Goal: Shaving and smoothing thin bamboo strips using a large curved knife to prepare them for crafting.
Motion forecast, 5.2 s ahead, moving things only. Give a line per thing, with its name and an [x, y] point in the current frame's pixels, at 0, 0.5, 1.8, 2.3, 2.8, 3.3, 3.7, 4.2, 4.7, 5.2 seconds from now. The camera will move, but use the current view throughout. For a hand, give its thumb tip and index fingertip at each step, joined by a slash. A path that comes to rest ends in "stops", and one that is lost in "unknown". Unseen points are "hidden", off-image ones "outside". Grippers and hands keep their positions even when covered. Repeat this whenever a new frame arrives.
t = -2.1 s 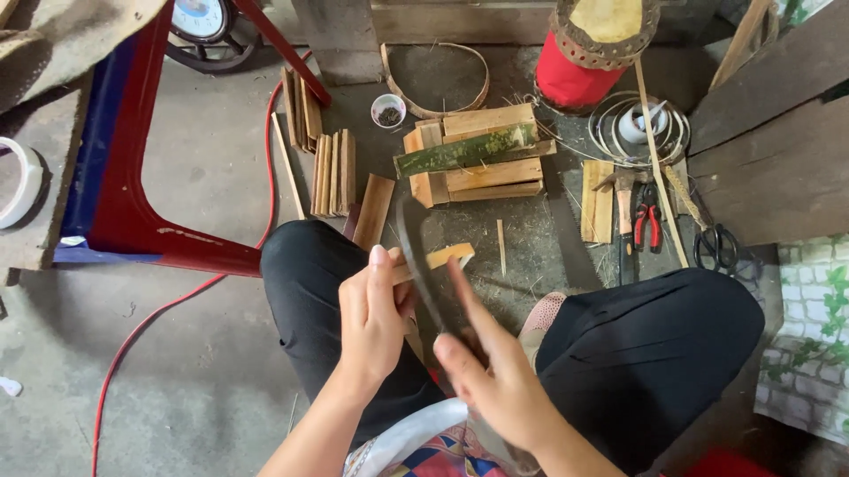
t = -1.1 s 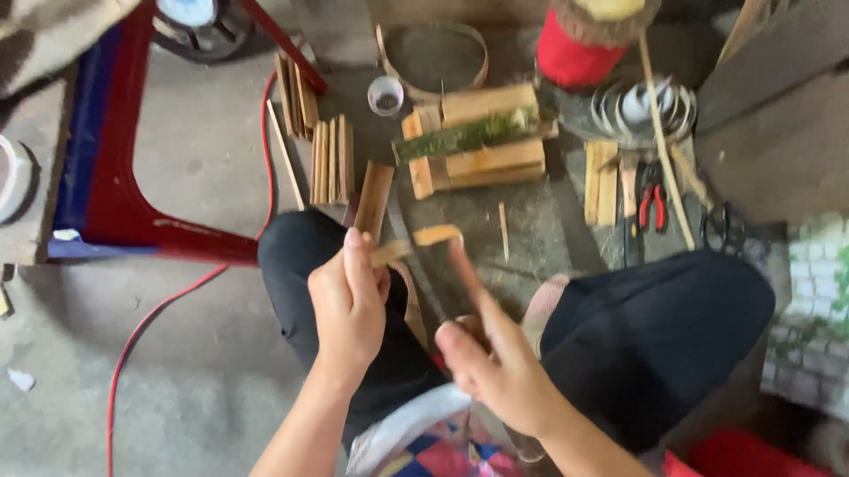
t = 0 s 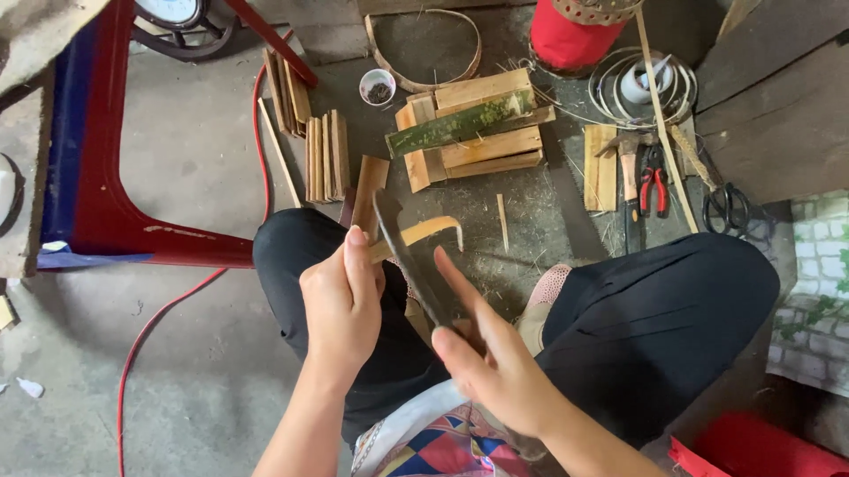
large curved knife: [447, 325] [435, 327] [437, 319] [431, 323] [436, 308] [457, 311] [447, 302] [450, 303] [448, 296] [451, 290]
long thin bamboo strip: [411, 236] [411, 239] [424, 245] [419, 239] [428, 237] [448, 235] [443, 231] [443, 237] [435, 236] [428, 231]
left hand: [355, 234]/[381, 272] [355, 237]/[381, 261] [375, 237]/[398, 290] [366, 233]/[393, 286] [377, 234]/[406, 278] [396, 229]/[411, 280] [399, 224]/[412, 270] [391, 229]/[402, 286] [379, 224]/[391, 285] [360, 220]/[380, 276]
right hand: [436, 337]/[433, 259] [435, 355]/[433, 263] [432, 343]/[438, 262] [430, 357]/[449, 253] [434, 333]/[452, 243] [457, 328]/[483, 246] [448, 322]/[469, 239] [453, 318]/[475, 240] stops

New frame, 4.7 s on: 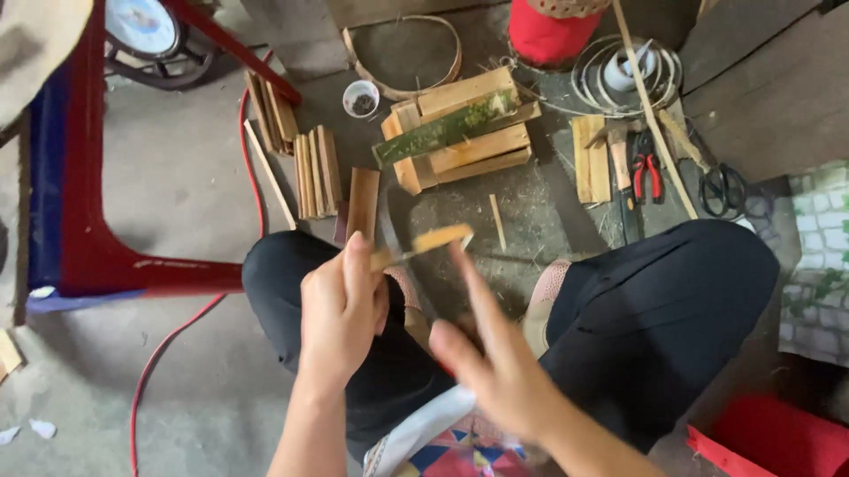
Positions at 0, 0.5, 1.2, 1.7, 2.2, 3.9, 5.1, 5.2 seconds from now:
large curved knife: [432, 307] [434, 301] [440, 282] [441, 284] [442, 284] [503, 310] [502, 330] [499, 327]
long thin bamboo strip: [415, 246] [407, 242] [383, 244] [381, 264] [372, 257] [357, 227] [345, 211] [323, 183]
left hand: [357, 240]/[375, 300] [336, 238]/[362, 293] [302, 236]/[324, 310] [297, 258]/[327, 312] [297, 257]/[306, 301] [326, 230]/[332, 230] [303, 187]/[307, 186] [304, 167]/[313, 173]
right hand: [435, 329]/[453, 244] [438, 326]/[453, 243] [442, 288]/[443, 232] [439, 299]/[433, 245] [442, 305]/[428, 254] [493, 306]/[501, 305] [493, 342]/[503, 324] [495, 337]/[501, 318]

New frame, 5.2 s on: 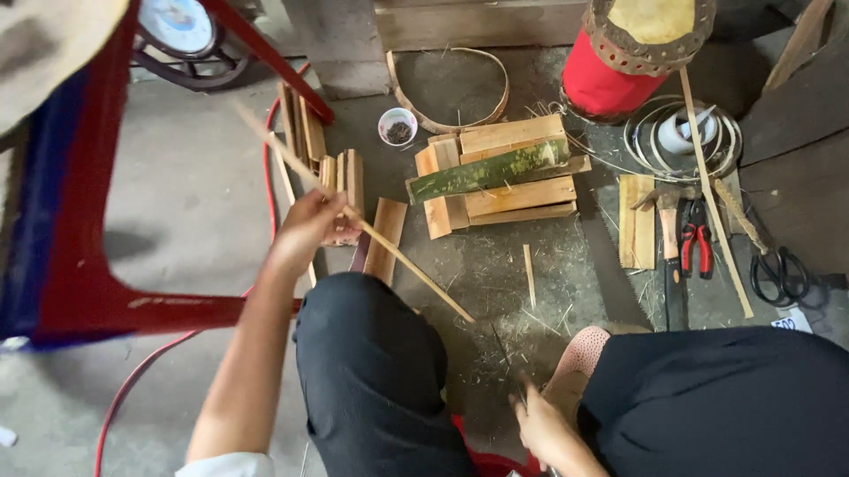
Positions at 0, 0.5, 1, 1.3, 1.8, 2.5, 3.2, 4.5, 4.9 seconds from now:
large curved knife: [520, 391] [570, 395] [586, 414] [606, 430] [639, 407] [599, 392] [534, 429] [483, 455] [477, 459]
long thin bamboo strip: [356, 219] [416, 295] [446, 318] [486, 320] [601, 355] [563, 352] [476, 349] [522, 354] [494, 355]
left hand: [338, 201]/[345, 206] [423, 296]/[432, 282] [386, 331]/[418, 313] [385, 346]/[424, 323] [473, 414]/[509, 371] [393, 451]/[388, 452] [449, 393]/[462, 413] [455, 429]/[476, 433] [444, 421]/[475, 411]
right hand: [516, 403]/[522, 379] [588, 380]/[561, 420] [612, 396]/[533, 367] [640, 423]/[537, 378] [673, 402]/[592, 347] [619, 369]/[554, 333] [559, 464]/[500, 441] outside/[476, 476] outside/[464, 476]

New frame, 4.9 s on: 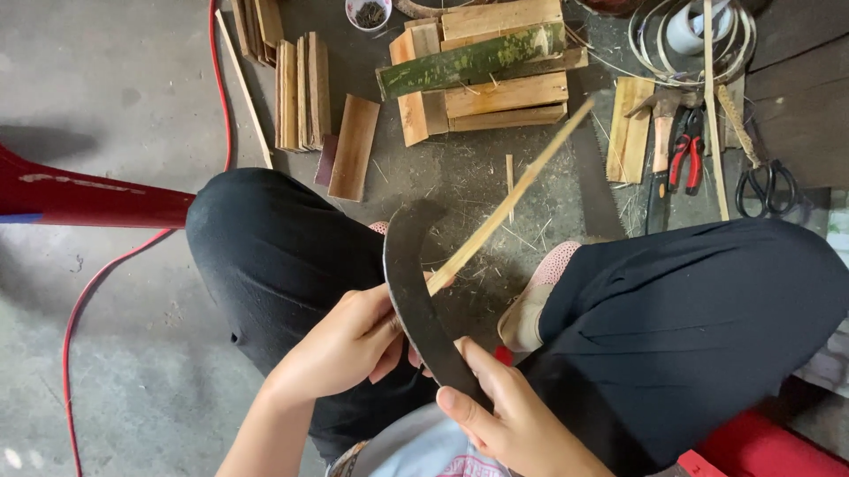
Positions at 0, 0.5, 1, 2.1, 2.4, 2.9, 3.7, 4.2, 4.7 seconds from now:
large curved knife: [440, 355] [433, 347] [432, 347] [447, 342] [466, 330] [516, 325] [575, 329] [577, 322] [562, 314]
long thin bamboo strip: [464, 253] [455, 259] [456, 258] [456, 255] [450, 243] [411, 238] [477, 261] [505, 227] [519, 225]
left hand: [406, 316]/[440, 307] [399, 322]/[414, 334] [395, 334]/[403, 327] [394, 318]/[404, 320] [384, 313]/[396, 317] [312, 258]/[351, 241] [428, 240]/[469, 225] [472, 201]/[511, 131] [477, 182]/[496, 13]
right hand: [442, 390]/[428, 372] [435, 381]/[424, 370] [434, 380]/[424, 378] [443, 370]/[430, 362] [450, 364]/[441, 346] [501, 351]/[462, 330] [562, 391]/[524, 337] [558, 373]/[509, 339] [547, 338]/[506, 321]

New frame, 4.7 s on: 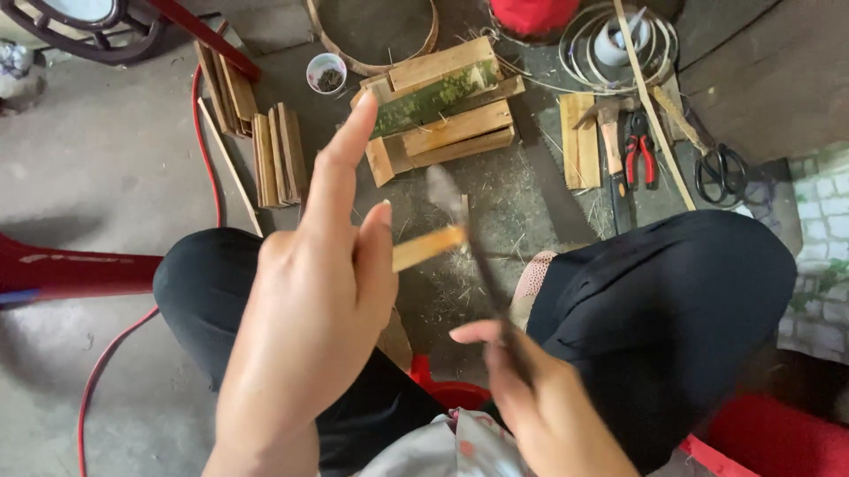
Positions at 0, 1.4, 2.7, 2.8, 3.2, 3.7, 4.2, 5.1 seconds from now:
large curved knife: [505, 325] [490, 319] [488, 314] [478, 304] [472, 312] [477, 301] [496, 297] [490, 327]
long thin bamboo strip: [409, 253] [385, 252] [377, 248] [372, 247] [369, 248] [366, 242] [361, 232] [383, 244]
left hand: [372, 222]/[344, 94] [343, 220]/[352, 128] [311, 231]/[344, 179] [310, 231]/[344, 178] [304, 235]/[335, 180] [290, 236]/[320, 183] [287, 228]/[310, 171] [333, 226]/[326, 123]
right hand: [491, 350]/[459, 339] [484, 341]/[448, 334] [477, 332]/[441, 299] [468, 314]/[439, 295] [463, 320]/[437, 303] [469, 309]/[450, 286] [484, 305]/[459, 279] [486, 361]/[444, 314]

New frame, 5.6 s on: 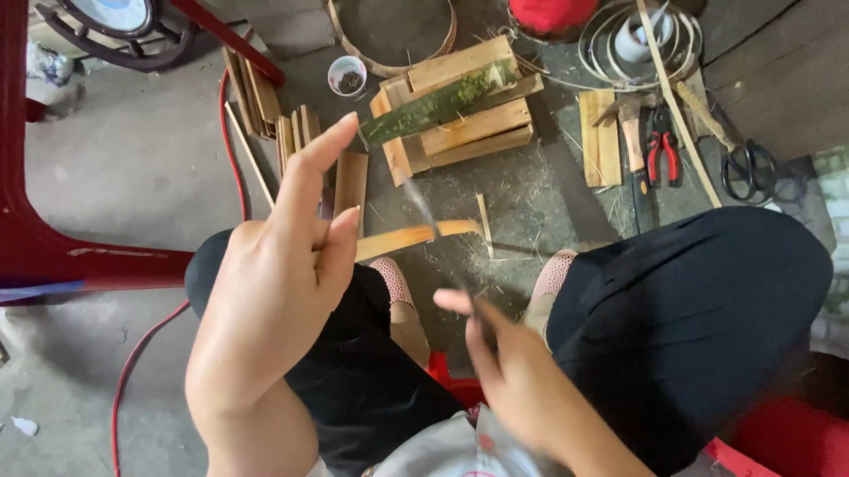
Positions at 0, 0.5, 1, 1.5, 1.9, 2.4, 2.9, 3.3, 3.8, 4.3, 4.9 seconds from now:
large curved knife: [478, 315] [486, 300] [510, 301] [484, 303] [473, 316] [472, 313] [491, 293] [503, 282] [498, 285] [476, 293] [477, 292]
long thin bamboo strip: [401, 238] [388, 242] [380, 244] [339, 276] [340, 276] [338, 275] [424, 260] [477, 257] [470, 259] [472, 241] [467, 240]
left hand: [336, 224]/[332, 124] [328, 233]/[325, 135] [313, 238]/[314, 157] [218, 304]/[198, 251] [262, 314]/[248, 279] [316, 285]/[314, 281] [329, 312]/[327, 301] [357, 331]/[355, 325] [328, 330]/[325, 330] [142, 419]/[140, 401] [419, 295]/[413, 292]
right hand: [477, 330]/[446, 295] [481, 314]/[454, 288] [482, 308]/[469, 258] [461, 311]/[452, 285] [449, 320]/[442, 298] [451, 316]/[446, 303] [471, 302]/[443, 276] [496, 275]/[454, 244] [479, 285]/[453, 246] [451, 293]/[433, 252] [454, 292]/[439, 258]

